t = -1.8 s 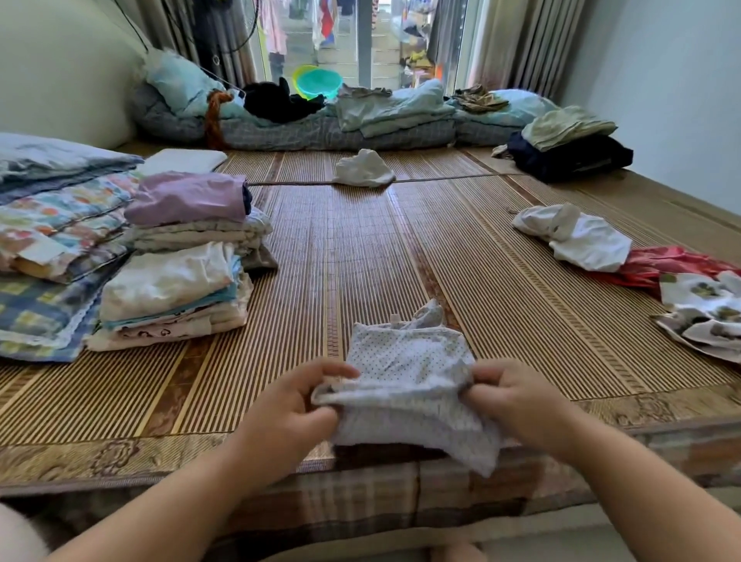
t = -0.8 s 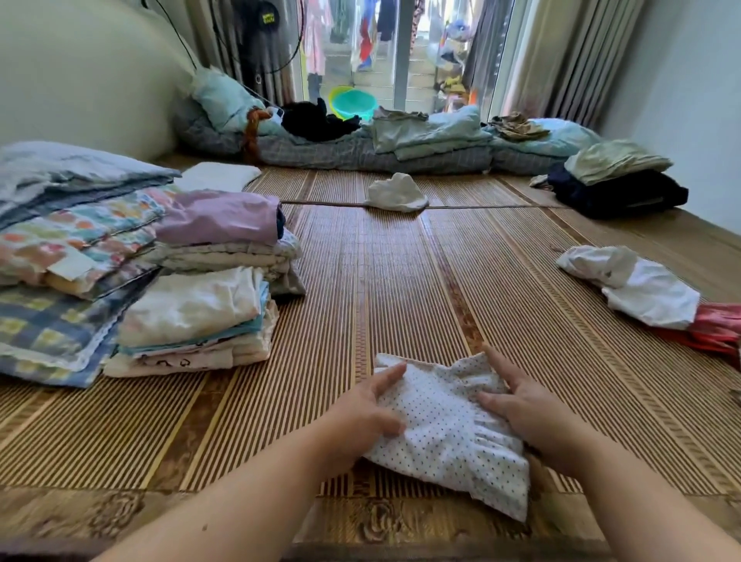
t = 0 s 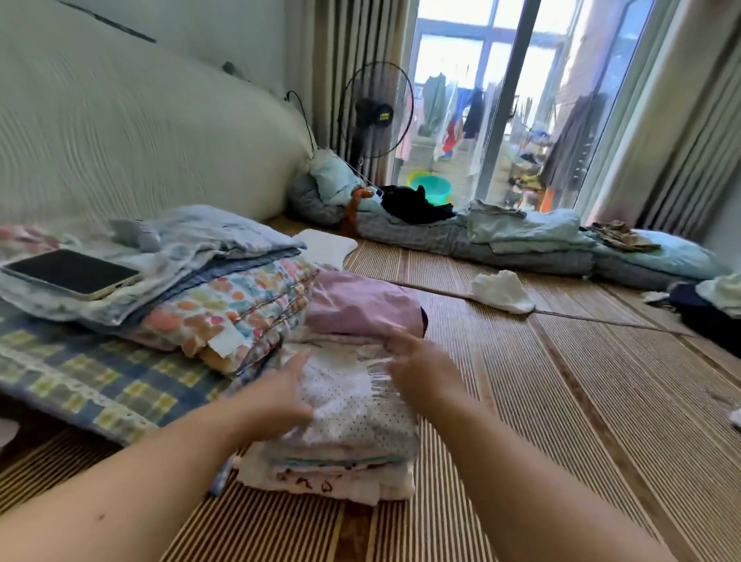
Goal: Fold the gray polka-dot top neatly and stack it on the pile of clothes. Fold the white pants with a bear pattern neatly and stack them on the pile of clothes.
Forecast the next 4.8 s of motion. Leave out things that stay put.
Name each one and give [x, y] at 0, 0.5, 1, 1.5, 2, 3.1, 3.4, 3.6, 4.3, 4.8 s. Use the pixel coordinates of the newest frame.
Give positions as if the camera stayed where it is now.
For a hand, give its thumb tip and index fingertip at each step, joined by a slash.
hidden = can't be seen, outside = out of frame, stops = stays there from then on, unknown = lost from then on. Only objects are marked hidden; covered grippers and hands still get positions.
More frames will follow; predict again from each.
plain white pants: outside outside outside outside [738, 460] [514, 465] [492, 461] stops
left hand: [309, 414]/[308, 348] [478, 431]/[496, 362] outside outside outside outside/[518, 547] outside outside [682, 538]/[679, 536] outside
right hand: [389, 357]/[377, 328] [500, 404]/[501, 346] outside outside outside outside outside outside outside outside

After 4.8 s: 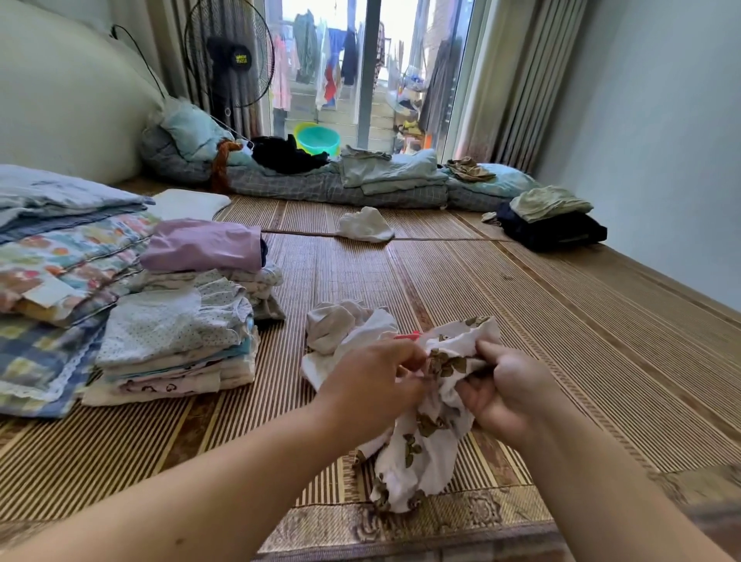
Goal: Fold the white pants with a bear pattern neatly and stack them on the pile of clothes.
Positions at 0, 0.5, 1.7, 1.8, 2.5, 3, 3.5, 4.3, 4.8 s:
white bear-pattern pants: [428, 411] [438, 452] [434, 130] [425, 162] [435, 154] [460, 275] [525, 153] [647, 281] [542, 246]
left hand: [436, 374]/[433, 363] [442, 345]/[432, 346] outside outside outside [457, 58]/[425, 90] outside/[530, 18] [515, 294]/[533, 341] [528, 103]/[489, 91]
right hand: [474, 341]/[445, 339] [415, 373]/[415, 349] outside outside outside [524, 63]/[516, 59] outside/[597, 0] outside outside

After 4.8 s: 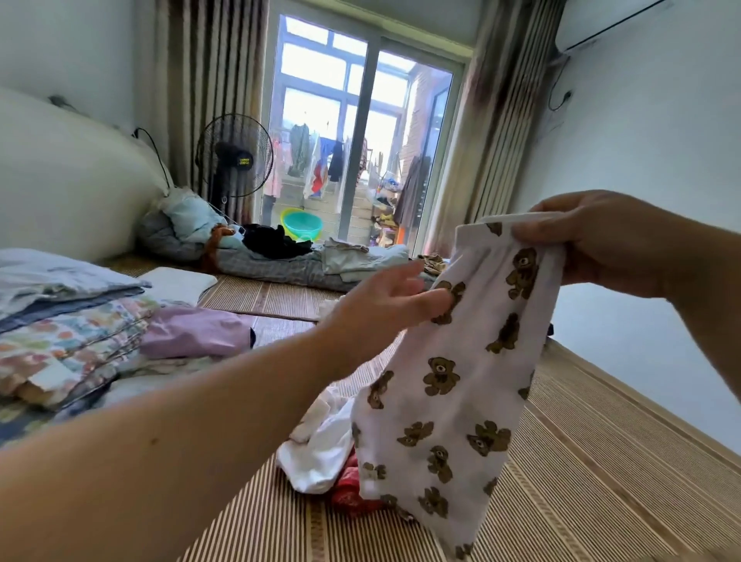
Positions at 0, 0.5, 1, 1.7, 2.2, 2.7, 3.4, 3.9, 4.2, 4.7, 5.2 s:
white bear-pattern pants: [457, 382] [473, 399] [541, 314] [542, 509] [537, 517] [528, 520] [492, 511] [526, 504] [456, 460] [197, 371] [191, 391]
left hand: [450, 295]/[433, 271] [479, 282]/[484, 280] [548, 247]/[549, 244] [513, 555]/[504, 552] [520, 557]/[524, 502] [488, 540]/[488, 552] [474, 502]/[455, 479] [496, 495]/[500, 448] [410, 460]/[414, 412] [159, 372]/[181, 333] [175, 392]/[190, 354]
right hand: [510, 234]/[500, 240] [510, 253]/[507, 260] [579, 227]/[582, 223] outside [560, 554]/[553, 530] outside [511, 499]/[534, 503] [545, 494]/[553, 446] [481, 476]/[477, 419] [235, 373]/[242, 329] [235, 381]/[251, 348]

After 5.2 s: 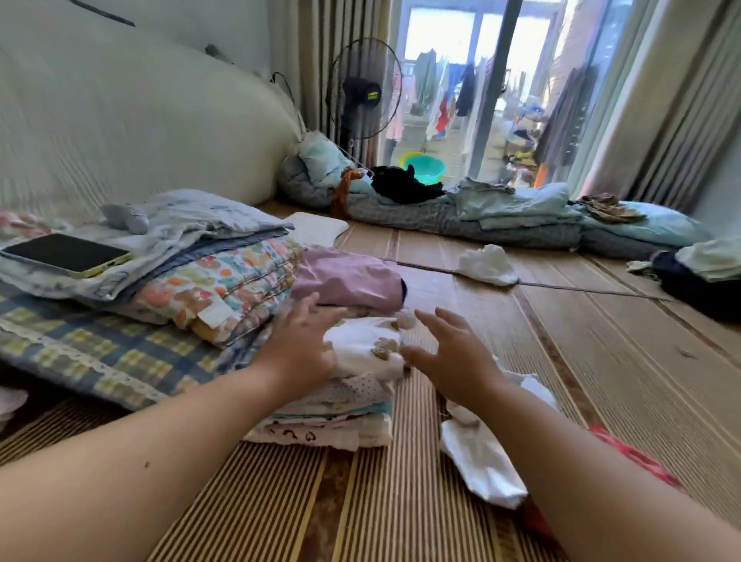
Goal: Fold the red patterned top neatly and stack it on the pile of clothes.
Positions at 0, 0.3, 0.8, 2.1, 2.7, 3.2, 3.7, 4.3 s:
red patterned top: [608, 469] [639, 514] outside hidden outside hidden hidden hidden
left hand: [332, 350]/[345, 305] [580, 505]/[595, 433] [716, 530]/[731, 541] outside outside unknown
right hand: [400, 346]/[414, 305] [634, 500]/[628, 429] outside outside outside outside unknown

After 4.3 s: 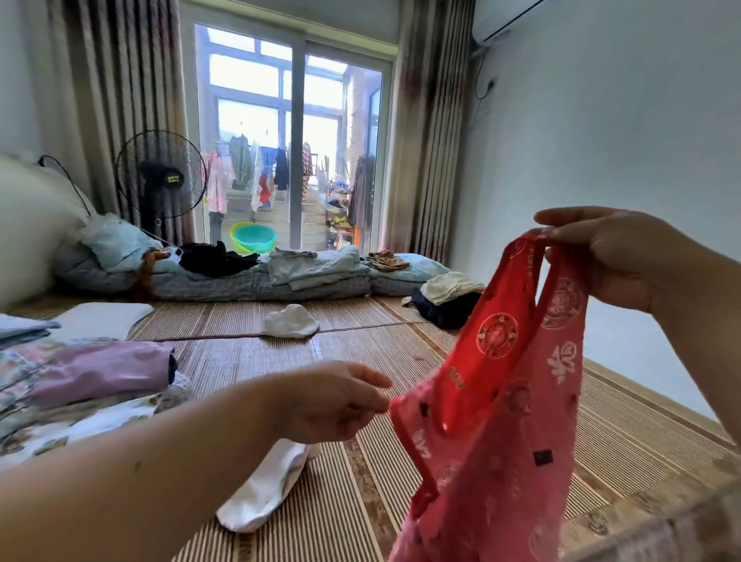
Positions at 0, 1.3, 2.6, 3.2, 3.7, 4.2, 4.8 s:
red patterned top: [504, 417] [408, 380] [437, 336] [423, 456] [423, 495] [418, 499] [398, 508]
left hand: [392, 407]/[394, 389] [385, 238]/[369, 257] [409, 269]/[418, 273] [379, 486]/[384, 490] [394, 479]/[392, 450] [375, 523]/[373, 537] [361, 487]/[321, 489]
right hand: [538, 236]/[526, 218] [485, 263]/[499, 270] [469, 269]/[462, 262] [454, 505]/[440, 501] [458, 478]/[453, 454] [455, 540]/[454, 550] [421, 473]/[441, 484]

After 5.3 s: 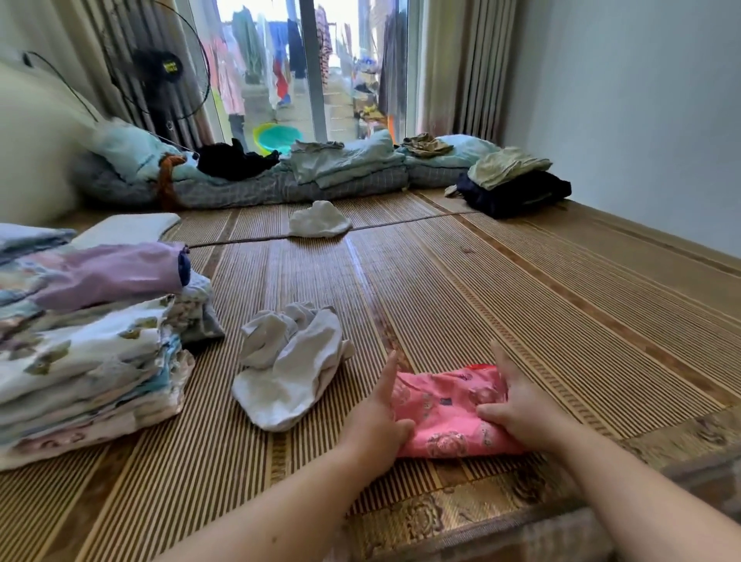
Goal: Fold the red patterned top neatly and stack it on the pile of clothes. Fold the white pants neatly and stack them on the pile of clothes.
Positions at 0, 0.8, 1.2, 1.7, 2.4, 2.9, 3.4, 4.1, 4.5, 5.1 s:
red patterned top: [454, 411] [48, 301] [44, 337] stops
plain white pants: [289, 363] [289, 363] [289, 363] [286, 348] [270, 352] [319, 384] [300, 249] [312, 186] [218, 176] [290, 166]
left hand: [409, 427]/[404, 349] [10, 322]/[7, 271] [38, 336]/[40, 291] [322, 400]/[315, 354] [199, 262]/[224, 258] [351, 243]/[333, 243] outside/[122, 29] outside outside outside
right hand: [474, 408]/[479, 343] [133, 306]/[133, 252] [163, 301]/[178, 277] [353, 381]/[362, 351] [368, 320]/[368, 327] [298, 187]/[309, 208] [432, 80]/[423, 87] unknown

